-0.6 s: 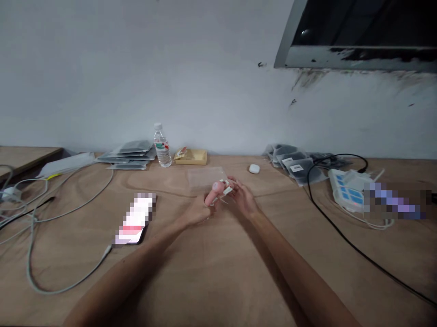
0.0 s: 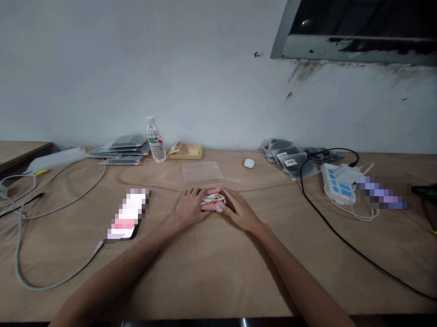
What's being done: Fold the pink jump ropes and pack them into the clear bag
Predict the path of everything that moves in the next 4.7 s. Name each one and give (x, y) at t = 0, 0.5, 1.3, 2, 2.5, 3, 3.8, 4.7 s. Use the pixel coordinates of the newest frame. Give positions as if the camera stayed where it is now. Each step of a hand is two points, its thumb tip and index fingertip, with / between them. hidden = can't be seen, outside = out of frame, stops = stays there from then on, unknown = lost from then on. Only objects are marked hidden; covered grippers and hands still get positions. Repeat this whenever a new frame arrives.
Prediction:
pink jump rope with beads: (213, 201) (213, 202) (211, 202) (213, 203) (213, 204) (223, 203) (223, 202) (228, 202)
clear plastic bag: (202, 172) (202, 172) (202, 172) (202, 172) (202, 172) (202, 172) (187, 181) (199, 203)
left hand: (211, 210)/(209, 195) (210, 215)/(212, 194) (207, 209)/(207, 194) (206, 211)/(208, 193) (206, 210)/(208, 193) (195, 191)/(194, 180) (201, 185)/(196, 174) (209, 224)/(213, 191)
right hand: (220, 206)/(218, 188) (219, 203)/(217, 187) (218, 206)/(216, 189) (220, 209)/(218, 189) (213, 214)/(213, 191) (232, 214)/(224, 196) stops

